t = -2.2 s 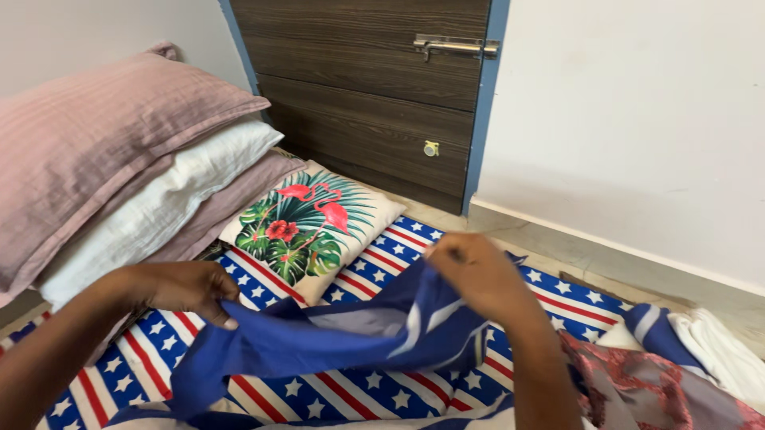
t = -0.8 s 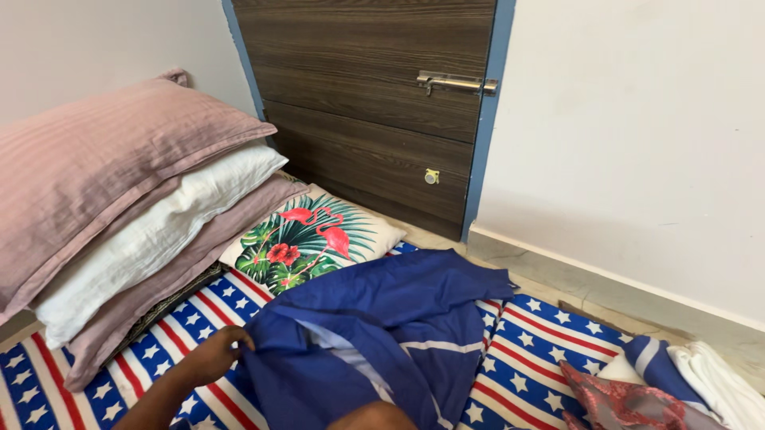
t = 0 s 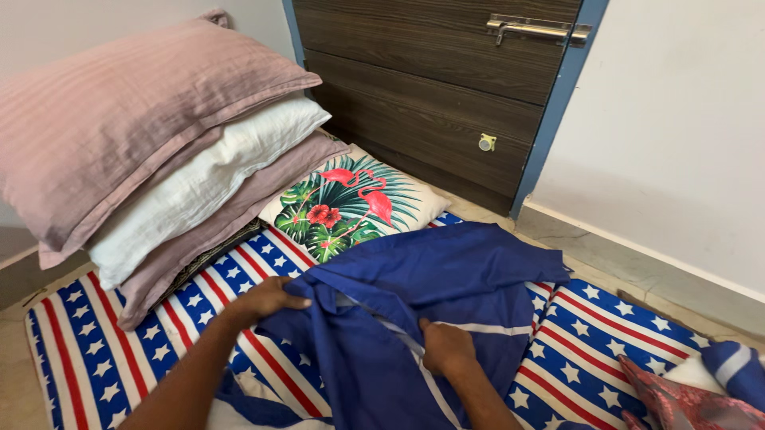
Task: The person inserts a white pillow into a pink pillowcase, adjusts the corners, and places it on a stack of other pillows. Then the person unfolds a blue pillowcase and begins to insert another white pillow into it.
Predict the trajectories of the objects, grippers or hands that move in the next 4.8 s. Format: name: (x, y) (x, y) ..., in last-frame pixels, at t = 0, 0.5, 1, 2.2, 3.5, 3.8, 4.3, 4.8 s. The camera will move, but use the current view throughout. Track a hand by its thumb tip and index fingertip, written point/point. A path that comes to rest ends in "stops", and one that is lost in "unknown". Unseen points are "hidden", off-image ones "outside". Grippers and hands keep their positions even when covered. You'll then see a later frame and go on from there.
blue pillowcase with white lines: (400, 313) (422, 333) (477, 282) (489, 231) (435, 296) (444, 309) (429, 306) (421, 306)
left hand: (306, 308)/(303, 295) (274, 313)/(271, 291) (434, 259)/(418, 240) (437, 175)/(431, 156) (316, 313)/(313, 298) (305, 327)/(303, 315) (336, 280)/(331, 281) (313, 281)/(311, 257)
right hand: (427, 354)/(424, 323) (451, 340)/(454, 342) (522, 291)/(532, 264) (541, 227)/(580, 190) (457, 323)/(460, 307) (499, 314)/(500, 311) (481, 312)/(479, 310) (472, 333)/(473, 310)

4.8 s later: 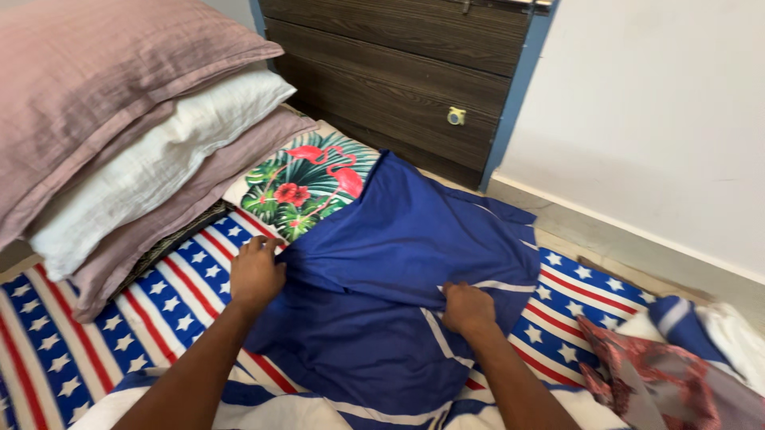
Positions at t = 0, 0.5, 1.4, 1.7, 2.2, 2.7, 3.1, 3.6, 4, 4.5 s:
blue pillowcase with white lines: (388, 287) (416, 290) (426, 311) (419, 305) (390, 207) stops
bare white pillow: hidden hidden hidden hidden outside (502, 356) (499, 351) (468, 330) (468, 346) (463, 389)
left hand: (282, 267)/(280, 242) (389, 364)/(395, 316) (391, 358)/(397, 317) (393, 356)/(398, 316) (417, 340)/(417, 311) (283, 243)/(346, 240) (327, 258)/(328, 245) (332, 261)/(331, 252) (331, 294)/(356, 288) (336, 325)/(356, 304)
right hand: (444, 313)/(445, 290) (451, 312)/(459, 287) (594, 343)/(581, 319) (592, 327)/(578, 305) (715, 345)/(699, 318) (618, 380)/(603, 362) (583, 353)/(575, 343) (518, 211)/(523, 210) (513, 293)/(536, 259) (444, 305)/(446, 273)

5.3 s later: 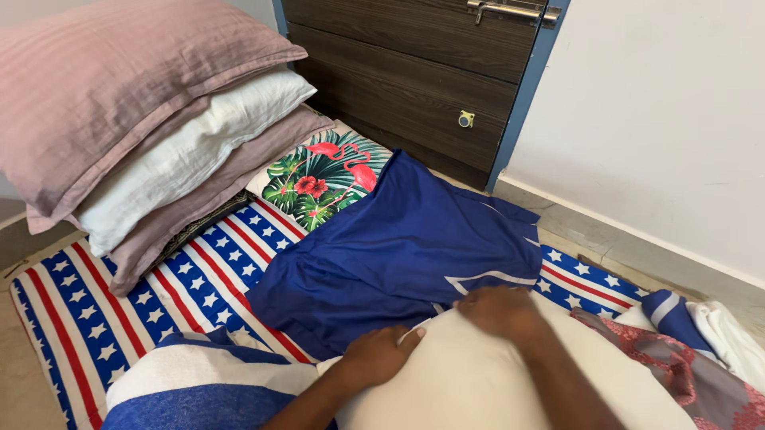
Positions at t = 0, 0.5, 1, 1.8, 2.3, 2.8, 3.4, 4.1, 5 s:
blue pillowcase with white lines: (394, 251) (394, 251) (394, 251) (394, 251) (400, 233) (415, 224) (422, 225) (405, 232) (407, 226)
bare white pillow: (484, 382) (464, 380) (466, 350) (495, 367) (505, 356) (493, 345) (482, 340) (529, 354) (537, 305)
left hand: (420, 331)/(411, 339) (377, 341)/(368, 338) (352, 284)/(349, 273) (372, 288)/(383, 292) (355, 268)/(368, 256) (378, 232)/(378, 229) (343, 283)/(344, 276) (324, 229)/(331, 227) (310, 234)/(308, 223)
right hand: (462, 305)/(471, 304) (481, 313)/(496, 288) (381, 255)/(407, 247) (370, 337)/(394, 316) (394, 309)/(405, 301) (371, 303)/(378, 293) (349, 292)/(357, 292) (427, 256)/(432, 252) (480, 257)/(516, 246)

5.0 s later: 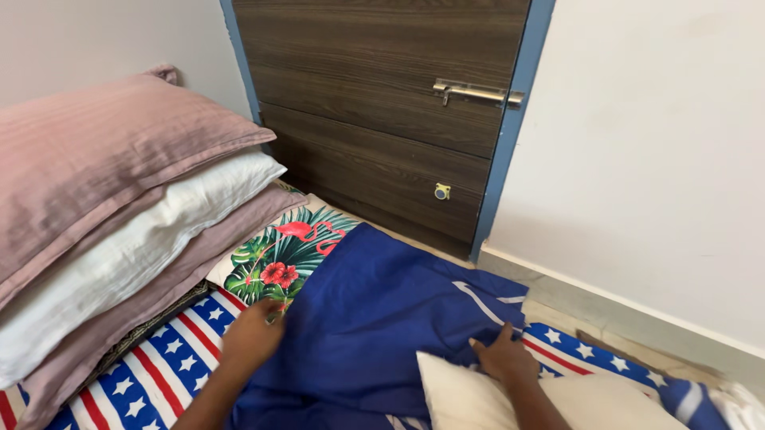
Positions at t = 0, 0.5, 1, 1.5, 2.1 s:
blue pillowcase with white lines: (382, 328) (412, 287) (372, 306) (350, 323) (328, 375)
flamingo print cushion: (285, 254) (285, 254) (285, 248) (265, 261) (87, 399)
left hand: (278, 321)/(277, 307) (352, 243)/(343, 235) (261, 274)/(245, 287) (230, 273)/(230, 285) outside
right hand: (469, 337)/(507, 320) (483, 319)/(476, 306) (463, 319)/(474, 297) (421, 340)/(411, 314) (400, 356)/(397, 332)

